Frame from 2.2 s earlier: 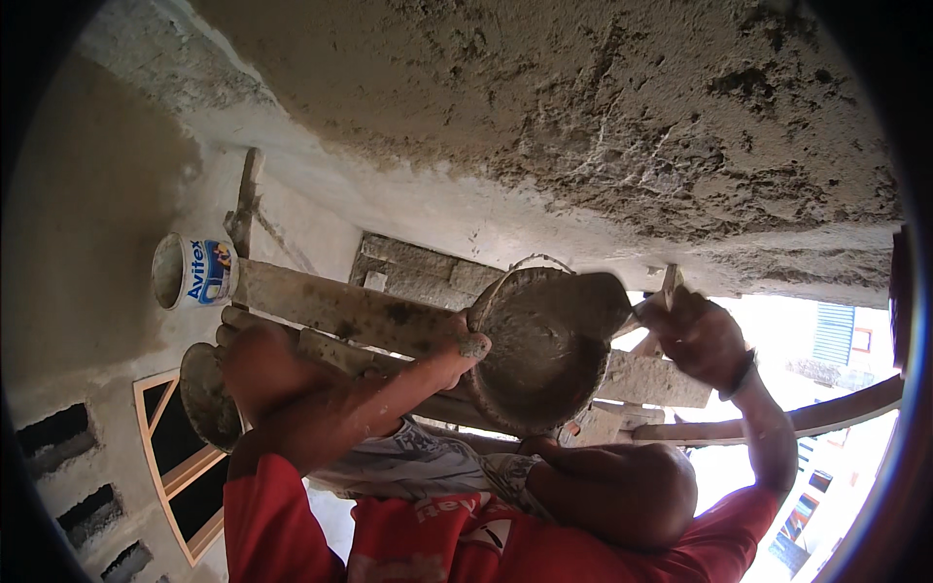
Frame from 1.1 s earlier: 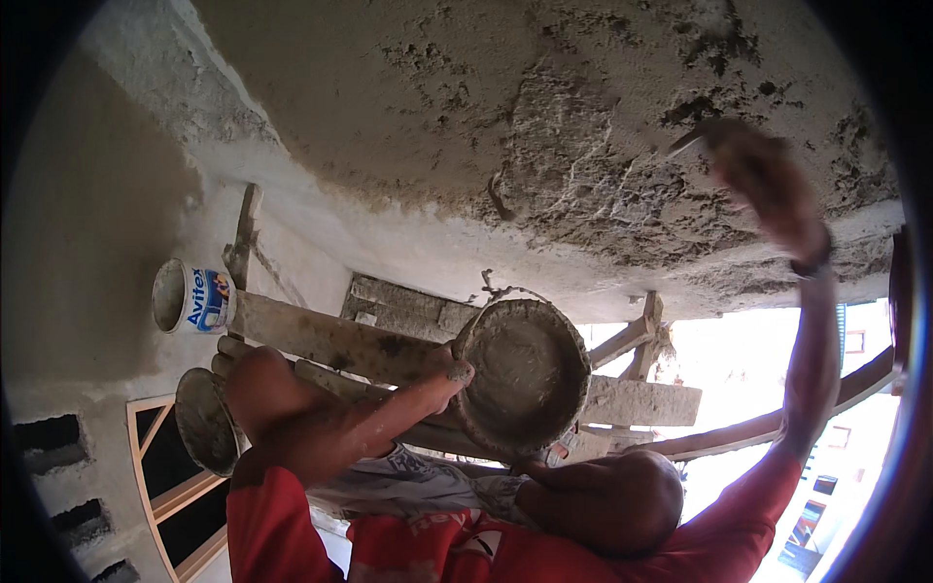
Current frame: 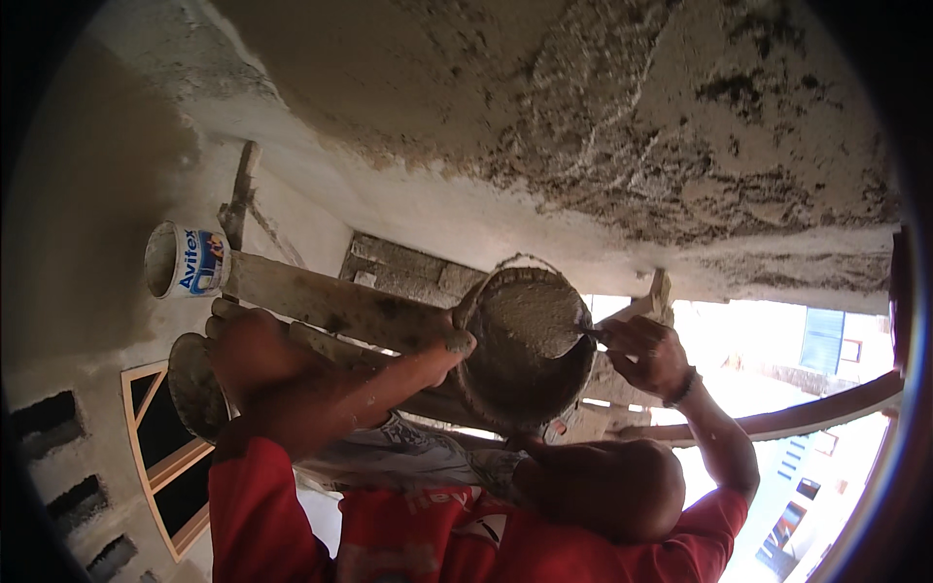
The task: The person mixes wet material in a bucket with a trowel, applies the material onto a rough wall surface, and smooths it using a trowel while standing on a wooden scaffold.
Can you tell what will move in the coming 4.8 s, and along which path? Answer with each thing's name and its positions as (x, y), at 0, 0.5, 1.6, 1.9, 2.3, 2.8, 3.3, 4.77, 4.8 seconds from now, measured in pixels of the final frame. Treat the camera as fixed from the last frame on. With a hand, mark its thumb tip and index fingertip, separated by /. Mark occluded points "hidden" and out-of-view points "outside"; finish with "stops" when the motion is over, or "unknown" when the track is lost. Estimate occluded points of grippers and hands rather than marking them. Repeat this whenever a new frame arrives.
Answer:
dark mortar bucket with wire handle: (523, 350) (518, 348) (523, 347) (532, 368) (538, 345) stops
pointed mason's trowel: (558, 324) (539, 165) (537, 341) (539, 290) outside (584, 311) (571, 347) (548, 361) (547, 361)
left hand: (468, 347)/(470, 329) (481, 342)/(478, 323) (471, 341)/(471, 323) (481, 342)/(480, 323) (482, 339)/(477, 322) (493, 344)/(486, 319) (485, 347)/(479, 310) (487, 339)/(483, 310) (485, 338)/(481, 310)
right hand: (615, 347)/(607, 336) (642, 152)/(632, 152) (598, 360)/(590, 345) (653, 310)/(648, 294) outside/(632, 6) (635, 327)/(623, 322) (597, 370)/(589, 351) (580, 381)/(569, 366) (582, 382)/(572, 367)

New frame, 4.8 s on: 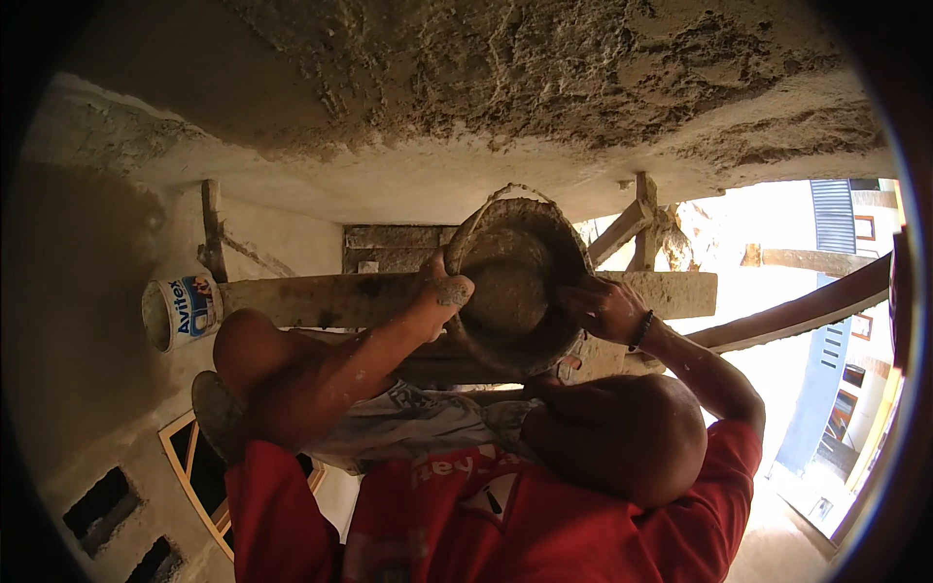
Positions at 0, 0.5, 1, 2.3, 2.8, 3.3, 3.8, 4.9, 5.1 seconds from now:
dark mortar bucket with wire handle: (516, 286) (525, 285) (493, 285) (465, 314) (465, 314) (465, 314) (465, 314) (485, 297) (500, 293)
pointed mason's trowel: (535, 296) (594, 262) (585, 217) hidden (539, 233) (548, 250) (531, 263) (518, 243) (543, 264)
orange mortar bucket with wire handle: hidden hidden (329, 515) (351, 486) (353, 500) (277, 485) (186, 354) (237, 285) (237, 285)
left hand: (463, 290)/(456, 263) (464, 289)/(461, 270) (475, 257)/(454, 244) (337, 501)/(356, 508) (342, 533)/(348, 537) (242, 531)/(281, 550) (173, 348)/(193, 387) (434, 304)/(432, 288) (445, 300)/(444, 287)
right hand: (578, 310)/(563, 296) (677, 242)/(665, 224) (672, 254)/(657, 240) (548, 234)/(526, 230) (549, 234)/(534, 227) (549, 239)/(544, 232) (535, 248)/(539, 240) (561, 278)/(562, 266) (574, 295)/(576, 290)

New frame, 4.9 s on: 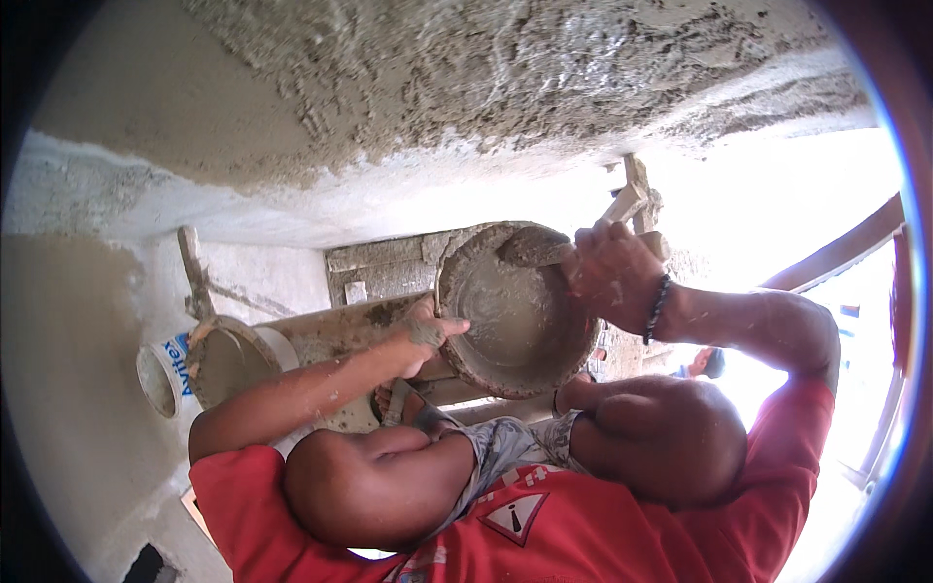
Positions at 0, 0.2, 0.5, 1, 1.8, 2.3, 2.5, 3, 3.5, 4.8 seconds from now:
dark mortar bucket with wire handle: (516, 310) (532, 304) (560, 296) (540, 292) (551, 283) (617, 273) (631, 266) (616, 237) (597, 241) (529, 218)
pointed mason's trowel: (539, 249) (561, 265) (564, 317) (568, 291) (699, 184) (601, 286) (593, 288) (659, 260) (734, 146) (586, 233)
left hand: (458, 324)/(448, 307) (468, 319)/(462, 304) (498, 303)/(489, 292) (454, 298)/(448, 268) (471, 306)/(457, 289) (550, 279)/(544, 257) (555, 274)/(547, 240) (527, 255)/(514, 218) (516, 251)/(504, 216) (455, 251)/(435, 222)
right hand: (588, 278)/(587, 266) (597, 291)/(597, 285) (595, 327)/(594, 322) (632, 314)/(627, 302) (772, 230)/(763, 215) (624, 295)/(621, 288) (627, 308)/(622, 299) (727, 290)/(725, 267) (795, 213)/(787, 191) (674, 247)/(661, 232)

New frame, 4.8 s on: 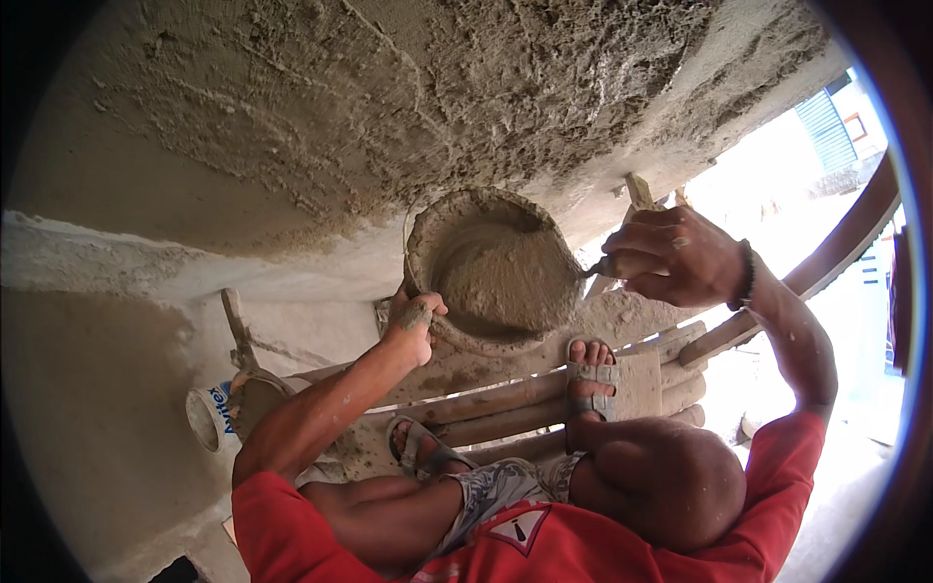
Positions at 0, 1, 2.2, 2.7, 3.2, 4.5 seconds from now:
dark mortar bucket with wire handle: (488, 270) (498, 265) (462, 264) (474, 270) (434, 278) (481, 269)
pointed mason's trowel: (534, 278) (532, 262) (495, 187) (505, 271) (436, 277) (508, 285)
left hand: (440, 304)/(426, 278) (457, 295)/(446, 266) (440, 294)/(431, 285) (444, 301)/(431, 283) (411, 315)/(399, 304) (452, 302)/(440, 280)
right hand: (636, 276)/(619, 263) (564, 268)/(555, 259) (578, 186)/(559, 171) (524, 279)/(519, 271) (501, 258)/(477, 242) (541, 281)/(524, 273)

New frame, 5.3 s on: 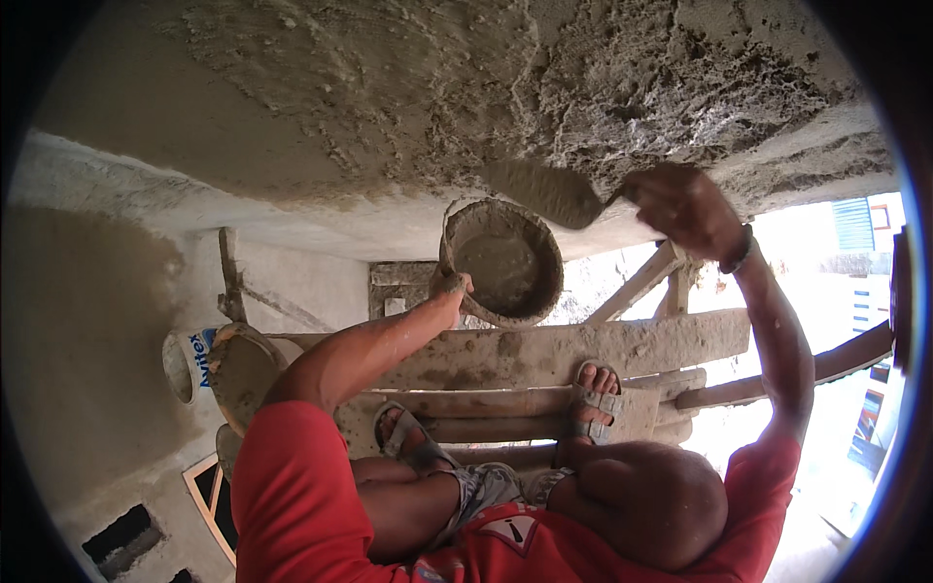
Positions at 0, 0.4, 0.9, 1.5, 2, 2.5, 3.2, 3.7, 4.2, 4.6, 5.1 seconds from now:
dark mortar bucket with wire handle: (501, 264) (537, 268) (551, 264) (547, 267) (571, 272) (572, 276) (548, 270) (577, 275) (581, 289) (530, 291) (506, 313)
pointed mason's trowel: (557, 195) (570, 249) (565, 272) (658, 201) (603, 258) (568, 290) (692, 184) (623, 261) (579, 302) (687, 310) (804, 135)
left hand: (474, 288)/(463, 273) (508, 289)/(499, 275) (514, 282)/(505, 256) (511, 284)/(502, 261) (532, 286)/(525, 255) (531, 288)/(523, 249) (511, 284)/(505, 257) (533, 288)/(529, 253) (530, 309)/(521, 260) (445, 322)/(437, 272) (420, 349)/(413, 289)
right hand: (640, 212)/(626, 196) (596, 268)/(600, 259) (624, 293)/(609, 279) (724, 231)/(712, 218) (620, 280)/(619, 270) (613, 308)/(603, 294) (758, 219)/(747, 205) (645, 277)/(650, 263) (623, 330)/(613, 311) (815, 343)/(808, 311) unknown

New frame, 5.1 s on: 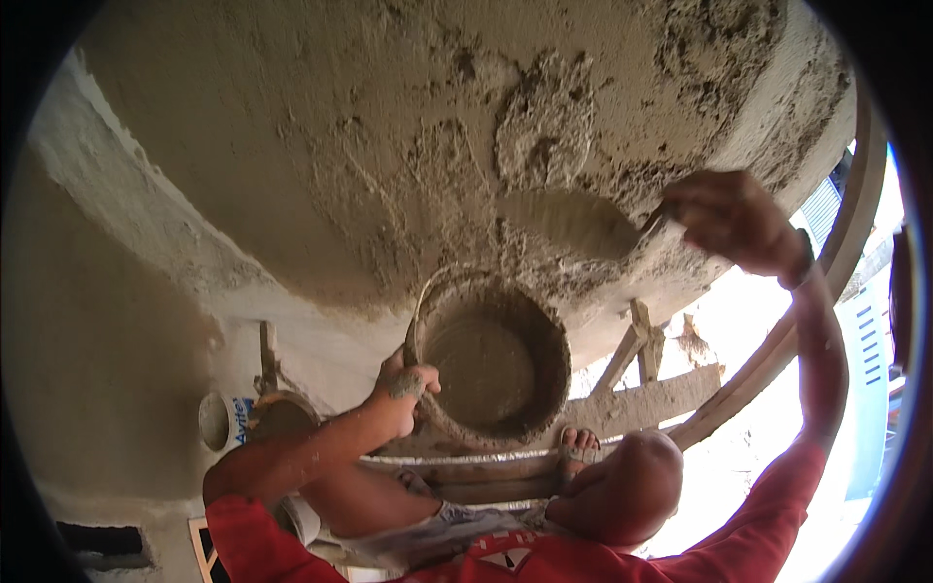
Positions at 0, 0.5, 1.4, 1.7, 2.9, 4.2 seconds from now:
dark mortar bucket with wire handle: (487, 360) (504, 355) (482, 352) (486, 351) (438, 351) (418, 361)
pointed mason's trowel: (586, 224) (546, 353) (568, 3) (528, 317) (503, 99) (422, 316)
left hand: (437, 378)/(433, 349) (462, 370)/(459, 338) (435, 383)/(431, 352) (436, 380)/(431, 347) (403, 379)/(399, 358) (385, 387)/(375, 354)
right hand: (679, 233)/(666, 213) (578, 364)/(567, 356) (665, 43)/(645, 33) (571, 313)/(573, 295) (579, 97)/(552, 92) (502, 246)/(489, 241)

